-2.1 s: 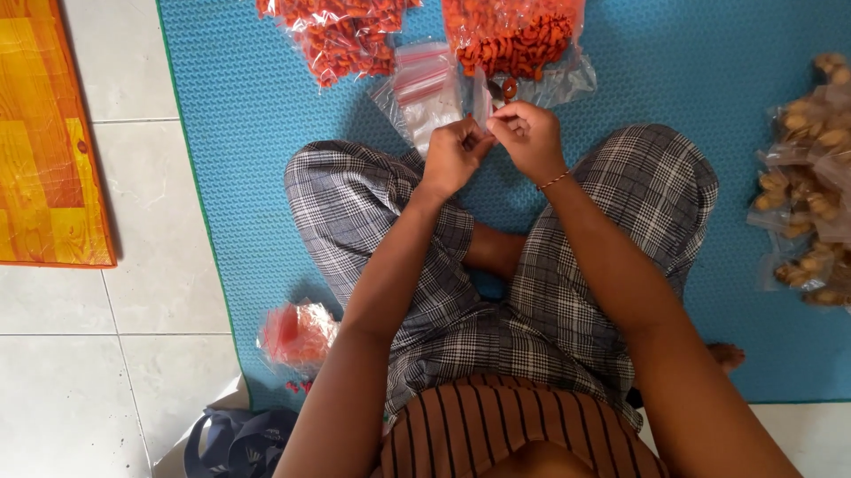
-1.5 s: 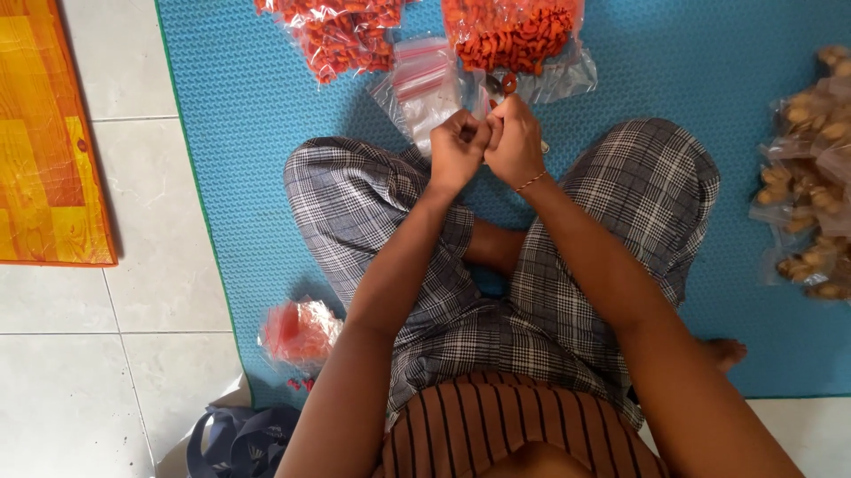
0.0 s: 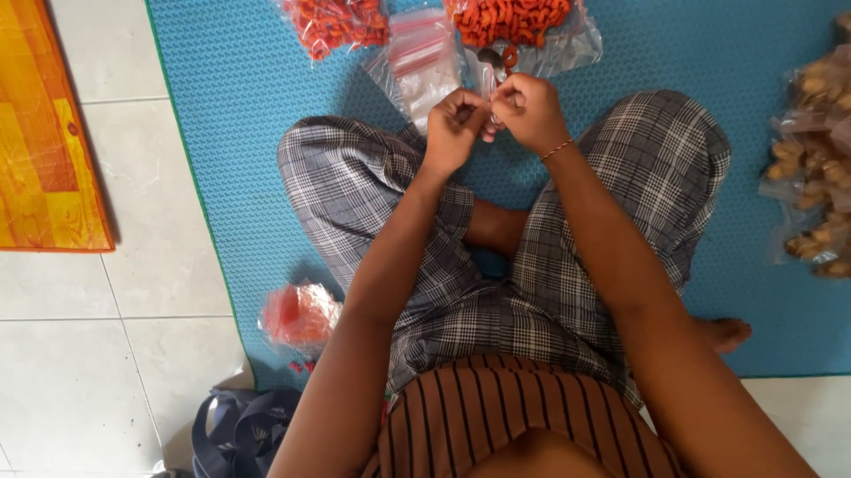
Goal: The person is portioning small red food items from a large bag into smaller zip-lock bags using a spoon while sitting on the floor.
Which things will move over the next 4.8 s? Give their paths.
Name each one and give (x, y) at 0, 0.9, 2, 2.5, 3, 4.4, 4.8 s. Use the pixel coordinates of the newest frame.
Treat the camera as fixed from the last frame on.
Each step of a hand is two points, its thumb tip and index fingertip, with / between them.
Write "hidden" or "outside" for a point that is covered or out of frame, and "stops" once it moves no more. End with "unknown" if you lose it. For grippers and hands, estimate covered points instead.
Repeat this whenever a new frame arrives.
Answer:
small clear zip-lock bag: (488, 96) (490, 82) (499, 110) (499, 104) (476, 96) (472, 98) (467, 91)
metal spoon: (495, 64) (495, 64) (495, 64) (495, 64) (513, 83) (548, 51) (549, 50)
left hand: (488, 107)/(488, 110) (495, 114)/(490, 117) (510, 148)/(493, 71) (508, 137)/(492, 87) (511, 117)/(473, 78) (498, 116)/(474, 83) (487, 109)/(459, 75)
right hand: (499, 101)/(497, 103) (502, 96)/(507, 90) (504, 110)/(515, 94) (482, 114)/(495, 100) (528, 96)/(544, 94) (585, 47)/(581, 41) (590, 40)/(586, 37)

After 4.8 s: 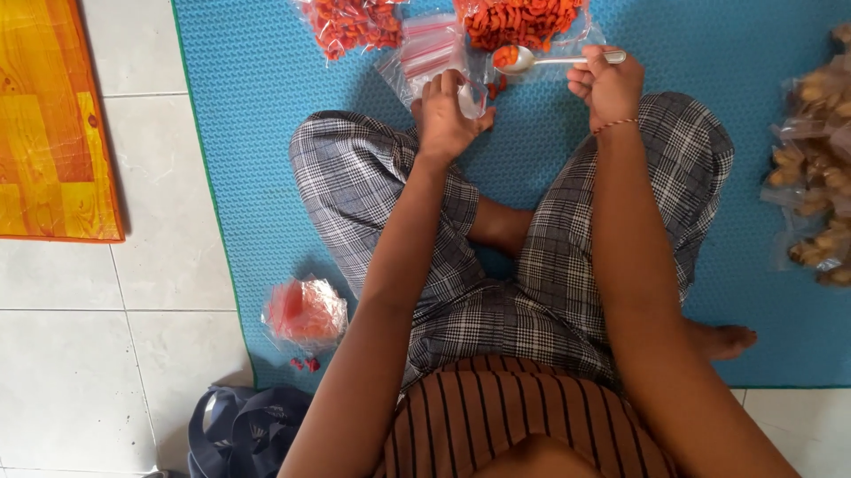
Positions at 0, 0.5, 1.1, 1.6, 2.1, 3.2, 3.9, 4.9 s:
small clear zip-lock bag: (471, 98) (471, 96) (460, 88) (462, 89) (461, 88) (471, 98) (478, 98) (491, 76)
metal spoon: (552, 60) (498, 92) (538, 96) (544, 83) (534, 61) (509, 85) (569, 32) (579, 35)
left hand: (490, 116)/(464, 82) (486, 119)/(463, 81) (480, 97)/(448, 72) (481, 95)/(452, 73) (480, 99)/(452, 75) (489, 108)/(459, 78) (501, 111)/(466, 75) (514, 100)/(483, 55)
right hand: (592, 50)/(588, 48) (514, 92)/(504, 87) (574, 75)/(563, 78) (582, 65)/(575, 67) (565, 58)/(561, 52) (531, 78)/(524, 74) (606, 37)/(601, 27) (631, 39)/(615, 34)

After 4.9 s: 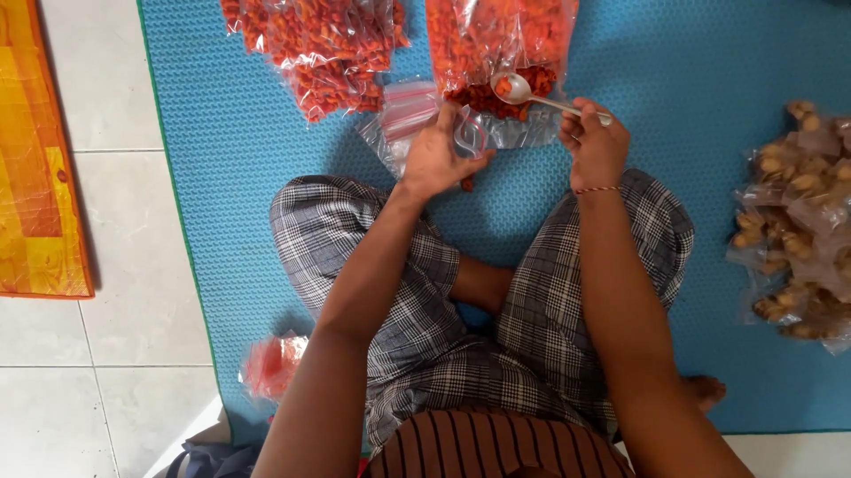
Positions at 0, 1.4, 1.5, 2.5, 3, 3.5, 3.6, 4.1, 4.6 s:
metal spoon: (548, 102) (548, 98) (548, 99) (510, 137) (537, 111) (505, 98) (505, 100) (524, 133) (482, 149)
right hand: (594, 107)/(580, 102) (574, 107)/(570, 100) (575, 109)/(571, 101) (535, 125)/(526, 127) (576, 110)/(564, 110) (543, 104)/(531, 98) (545, 107)/(532, 101) (565, 120)/(555, 124) (494, 149)/(482, 149)

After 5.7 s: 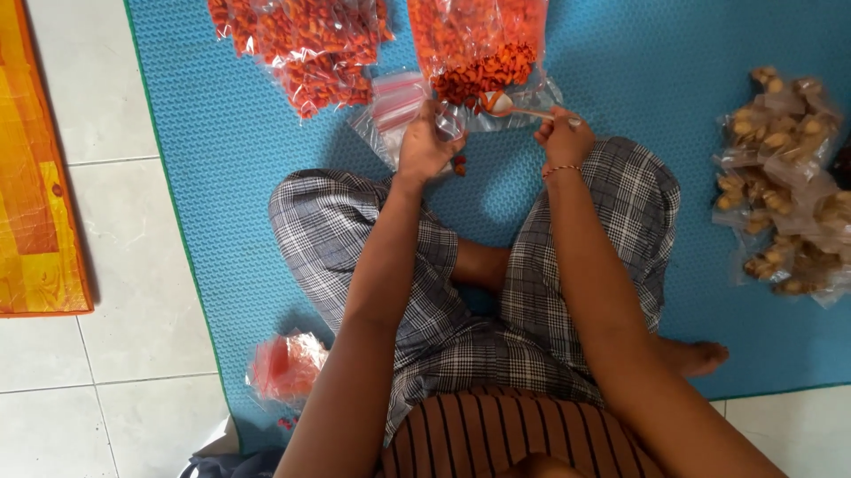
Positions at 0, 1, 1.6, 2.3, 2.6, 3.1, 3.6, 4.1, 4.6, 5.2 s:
metal spoon: (528, 112) (471, 128) (521, 68) (526, 72) (533, 81) (483, 134) (530, 93) (509, 80) (519, 86) (479, 130)
right hand: (565, 113)/(557, 109) (492, 135)/(481, 132) (521, 66)/(528, 59) (554, 90)/(545, 83) (575, 93)/(557, 88) (508, 138)/(497, 133) (565, 103)/(550, 96) (539, 87)/(527, 80) (555, 93)/(538, 87) (500, 117)/(486, 123)

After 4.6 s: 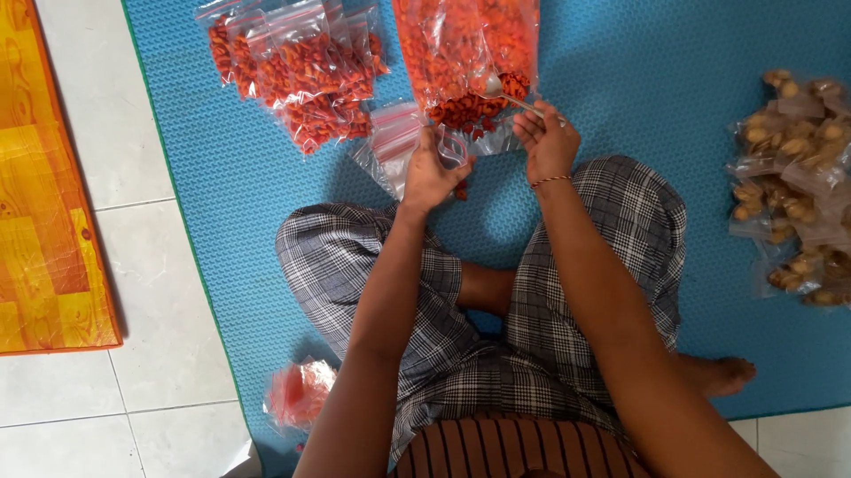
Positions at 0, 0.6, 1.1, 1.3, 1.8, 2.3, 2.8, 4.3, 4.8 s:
small clear zip-lock bag: (453, 149) (454, 149) (450, 146) (455, 148) (455, 150) (453, 150) (453, 149) (485, 170) (513, 217)
metal spoon: (521, 104) (480, 151) (526, 109) (527, 97) (508, 92) (522, 93) (532, 117) (810, 119) (802, 137)
left hand: (476, 163)/(443, 135) (476, 164)/(446, 138) (474, 157)/(441, 130) (473, 163)/(442, 132) (471, 166)/(443, 136) (470, 165)/(440, 133) (476, 159)/(442, 133) (513, 176)/(484, 161) (545, 225)/(510, 196)
right hand: (558, 108)/(540, 103) (501, 139)/(487, 145) (566, 110)/(548, 109) (550, 100)/(541, 95) (534, 96)/(525, 90) (551, 97)/(542, 91) (586, 107)/(563, 110) outside unknown

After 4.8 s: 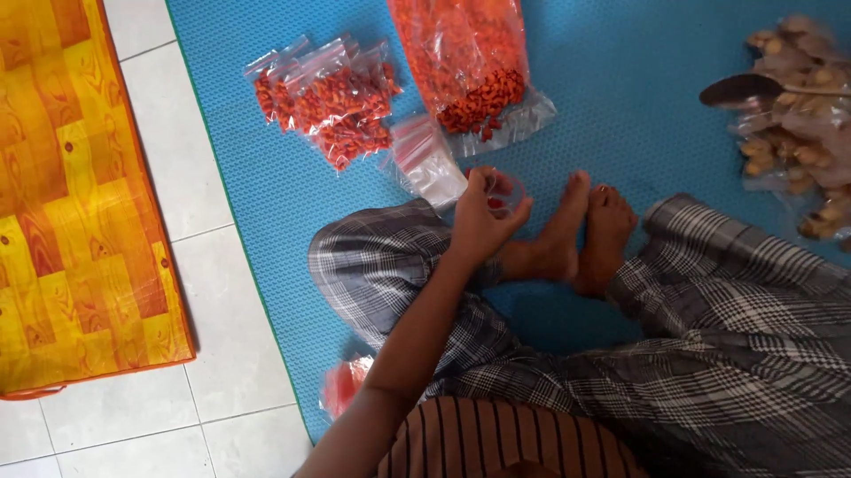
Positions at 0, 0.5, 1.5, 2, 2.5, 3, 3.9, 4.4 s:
small clear zip-lock bag: (503, 195) (490, 182) (470, 170) (375, 118) (413, 115) (443, 137) (443, 132) (441, 126)
metal spoon: (751, 90) (745, 106) (498, 73) (475, 112) (501, 128) (495, 124) (462, 102) (484, 101)
left hand: (531, 199)/(499, 178) (514, 189)/(487, 162) (496, 175)/(464, 154) (405, 117)/(369, 99) (433, 122)/(403, 105) (453, 152)/(430, 129) (457, 145)/(432, 124) (457, 139)/(429, 119)

